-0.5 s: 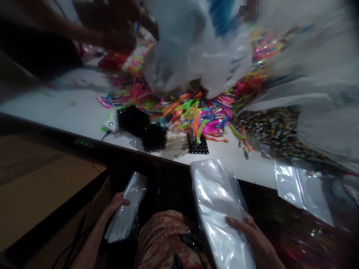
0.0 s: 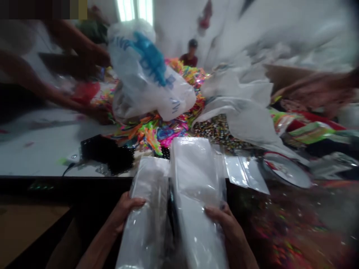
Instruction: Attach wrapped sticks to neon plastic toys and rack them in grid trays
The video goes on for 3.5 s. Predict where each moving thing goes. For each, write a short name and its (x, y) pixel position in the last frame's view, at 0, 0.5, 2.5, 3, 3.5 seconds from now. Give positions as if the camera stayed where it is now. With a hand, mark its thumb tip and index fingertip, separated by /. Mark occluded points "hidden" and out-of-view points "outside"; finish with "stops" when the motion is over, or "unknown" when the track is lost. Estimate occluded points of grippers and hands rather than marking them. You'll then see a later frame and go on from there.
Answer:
large stack of clear plastic bags: (197, 202) (210, 222) hidden (270, 223) (234, 199)
small stack of clear plastic bags: (147, 213) (178, 208) (297, 166) (288, 168) (288, 168)
left hand: (145, 200)/(145, 198) (184, 196)/(183, 195) (312, 157)/(302, 155) (273, 179)/(262, 175) (238, 187)/(231, 194)
right hand: (204, 206)/(203, 198) (213, 216)/(214, 213) unknown

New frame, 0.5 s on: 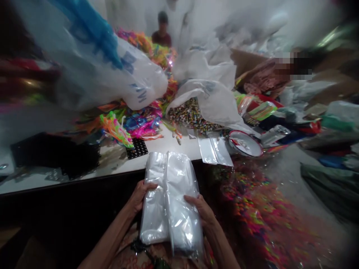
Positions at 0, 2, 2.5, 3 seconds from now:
large stack of clear plastic bags: (183, 203) hidden (231, 192) (203, 179)
small stack of clear plastic bags: (155, 198) (252, 140) (246, 143) (246, 143)
left hand: (157, 186)/(158, 185) (261, 131)/(255, 131) (233, 155)/(226, 153) (205, 167)/(201, 174)

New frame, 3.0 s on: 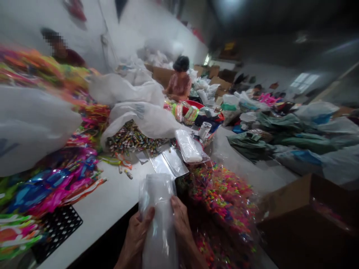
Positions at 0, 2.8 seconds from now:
large stack of clear plastic bags: (159, 222) (57, 241)
left hand: (156, 207)/(157, 213) (74, 240)/(83, 223)
right hand: (170, 198)/(162, 202) (109, 231)/(107, 226)

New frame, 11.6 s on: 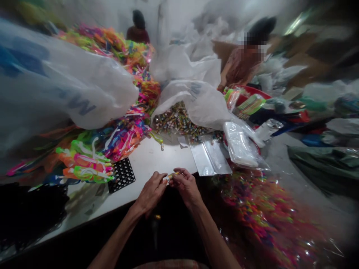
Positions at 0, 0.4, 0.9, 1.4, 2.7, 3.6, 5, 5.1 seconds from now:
neon orange plastic toy: (165, 181) (163, 190) (159, 203) (155, 218) (131, 239) (133, 231) (58, 209) (71, 201)
small wrapped stick: (172, 176) (176, 187) (175, 201) (165, 202) (152, 203) (149, 212) (92, 193) (96, 191)
left hand: (165, 180)/(169, 178) (159, 209)/(162, 200) (144, 225)/(151, 227) (159, 217)/(162, 209) (153, 207)/(156, 215) (149, 212)/(145, 224) (96, 192)/(103, 191) (101, 188)/(105, 187)
right hand: (173, 175)/(176, 171) (178, 184)/(179, 181) (177, 196)/(178, 192) (170, 196)/(170, 193) (157, 195)/(159, 192) (150, 207)/(154, 207) (124, 182)/(122, 179) (126, 182)/(122, 180)

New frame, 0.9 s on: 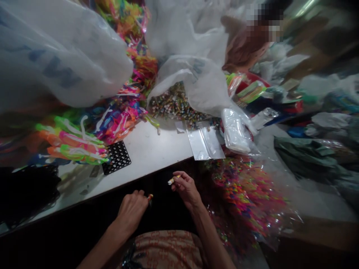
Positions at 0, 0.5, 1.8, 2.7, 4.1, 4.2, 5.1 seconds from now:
neon orange plastic toy: (157, 182) (153, 196) (129, 214) (131, 207) (48, 188) (62, 180) (83, 159)
small wrapped stick: (172, 181) (162, 181) (150, 182) (146, 190) (86, 173) (90, 171) hidden
left hand: (141, 202)/(148, 203) (156, 195)/(159, 188) (151, 186)/(153, 194) (146, 190)/(142, 201) (91, 172)/(98, 172) (96, 169)/(100, 168) (101, 166)/(107, 163)
right hand: (174, 177)/(174, 174) (167, 176)/(167, 174) (154, 176)/(156, 173) (148, 187)/(151, 186) (120, 164)/(117, 161) (122, 164)/(117, 162) (127, 158)/(123, 159)

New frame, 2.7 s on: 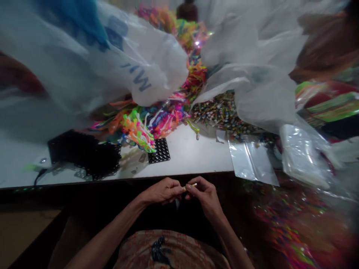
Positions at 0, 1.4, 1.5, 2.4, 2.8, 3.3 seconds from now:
neon orange plastic toy: (176, 196) (120, 159) (128, 157) (141, 145) (137, 143) (137, 143)
small wrapped stick: (187, 187) (144, 157) (146, 156) hidden hidden hidden
neon yellow-green plastic toy: (194, 127) (194, 127) (194, 127) (194, 127) (191, 124) (186, 148)
left hand: (185, 187)/(179, 196) (143, 157)/(146, 158) (146, 155)/(147, 156) (149, 154)/(151, 153) (162, 167)/(161, 165) (188, 138)/(187, 140)
right hand: (187, 184)/(189, 185) (163, 157)/(160, 153) (163, 157)/(160, 154) (168, 154)/(164, 153) (197, 129)/(196, 129) (192, 159)/(191, 150)

